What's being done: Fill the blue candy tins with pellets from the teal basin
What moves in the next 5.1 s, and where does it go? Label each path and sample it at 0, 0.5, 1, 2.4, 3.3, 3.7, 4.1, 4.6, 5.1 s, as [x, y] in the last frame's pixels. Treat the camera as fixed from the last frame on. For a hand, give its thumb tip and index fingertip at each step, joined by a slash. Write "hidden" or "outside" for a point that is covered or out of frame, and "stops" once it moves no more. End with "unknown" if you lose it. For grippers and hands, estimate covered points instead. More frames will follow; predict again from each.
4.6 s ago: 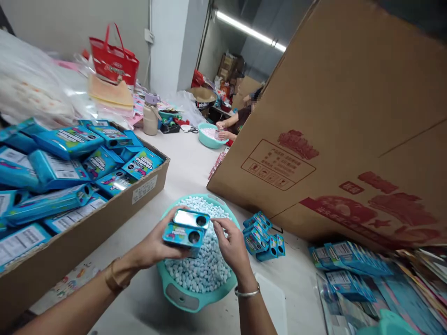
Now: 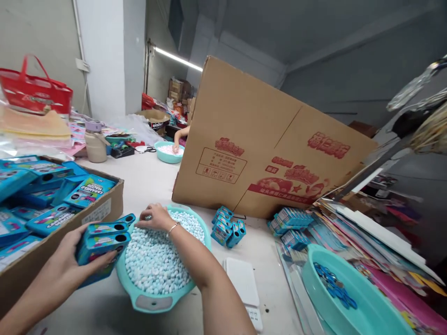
pair of blue candy tins: [103, 248] [140, 231] [164, 220] [160, 237] [170, 222] [169, 227] [173, 216] [173, 213] [156, 231]
right hand: [135, 225]/[142, 221] [170, 222]/[169, 227] [179, 205]/[177, 206] [182, 232]/[185, 228] [179, 206]/[177, 207] [177, 206]/[175, 207] [180, 203]/[177, 206] [180, 200]/[175, 202] [182, 227]/[181, 222]

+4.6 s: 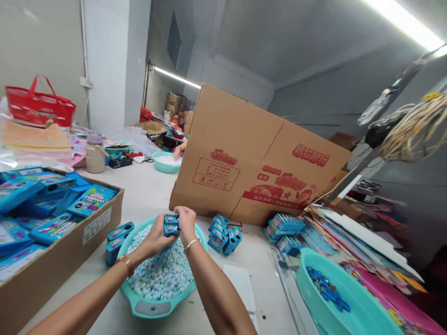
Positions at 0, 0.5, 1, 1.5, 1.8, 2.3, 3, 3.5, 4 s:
pair of blue candy tins: [171, 225] [154, 243] [142, 250] [162, 238] [167, 235] [174, 237] [164, 258] [150, 258] [155, 238]
left hand: [175, 238]/[171, 219] [157, 254]/[156, 228] [144, 258]/[144, 232] [160, 247]/[159, 225] [168, 246]/[168, 224] [173, 248]/[172, 226] [161, 274]/[158, 240] [153, 269]/[152, 236] [155, 254]/[154, 226]
right hand: [178, 212]/[173, 214] [179, 239]/[178, 234] [158, 267]/[158, 267] [186, 217]/[185, 219] [180, 212]/[181, 213] [183, 213]/[183, 218] [193, 221]/[182, 228] [193, 232]/[189, 238] [169, 231]/[168, 227]

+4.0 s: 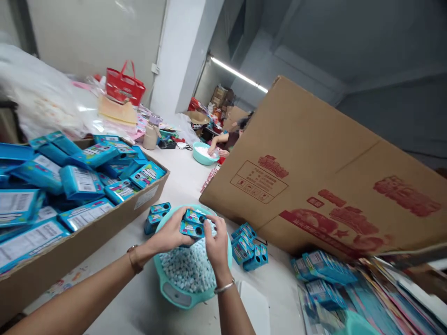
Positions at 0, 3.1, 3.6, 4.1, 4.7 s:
pair of blue candy tins: [193, 224] [153, 245] stops
blue candy tin: hidden [171, 287] [166, 309] [152, 298] [138, 286]
blue candy tin: hidden outside [182, 333] [176, 322] [159, 272]
left hand: [192, 240]/[195, 213] [157, 289]/[194, 238] outside/[184, 249] unknown
right hand: [208, 223]/[207, 218] [188, 284]/[173, 282] unknown

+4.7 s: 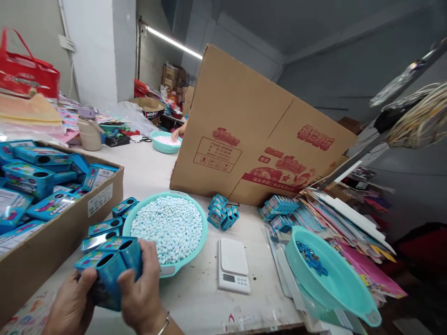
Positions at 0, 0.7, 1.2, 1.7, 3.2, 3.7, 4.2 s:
blue candy tin: [101, 276] [124, 218] [158, 230] [165, 214] [150, 232] [165, 216] [168, 206]
blue candy tin: [124, 258] [128, 204] [166, 220] [167, 205] [160, 221] [167, 208] [168, 198]
left hand: [113, 265]/[107, 249] [135, 223]/[123, 194] [162, 230]/[165, 218] [166, 222]/[163, 201] [151, 232]/[158, 217] [163, 222]/[163, 203] [169, 213]/[166, 195]
right hand: [120, 273]/[134, 239] [152, 246]/[146, 233] [179, 205]/[178, 201] [176, 198]/[175, 196] [163, 196]/[162, 201] [171, 196]/[170, 198] [172, 190]/[171, 192]

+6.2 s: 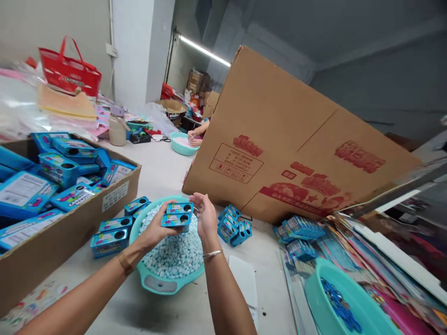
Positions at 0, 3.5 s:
right hand: [206, 195]/[195, 196] [39, 173]/[49, 154]

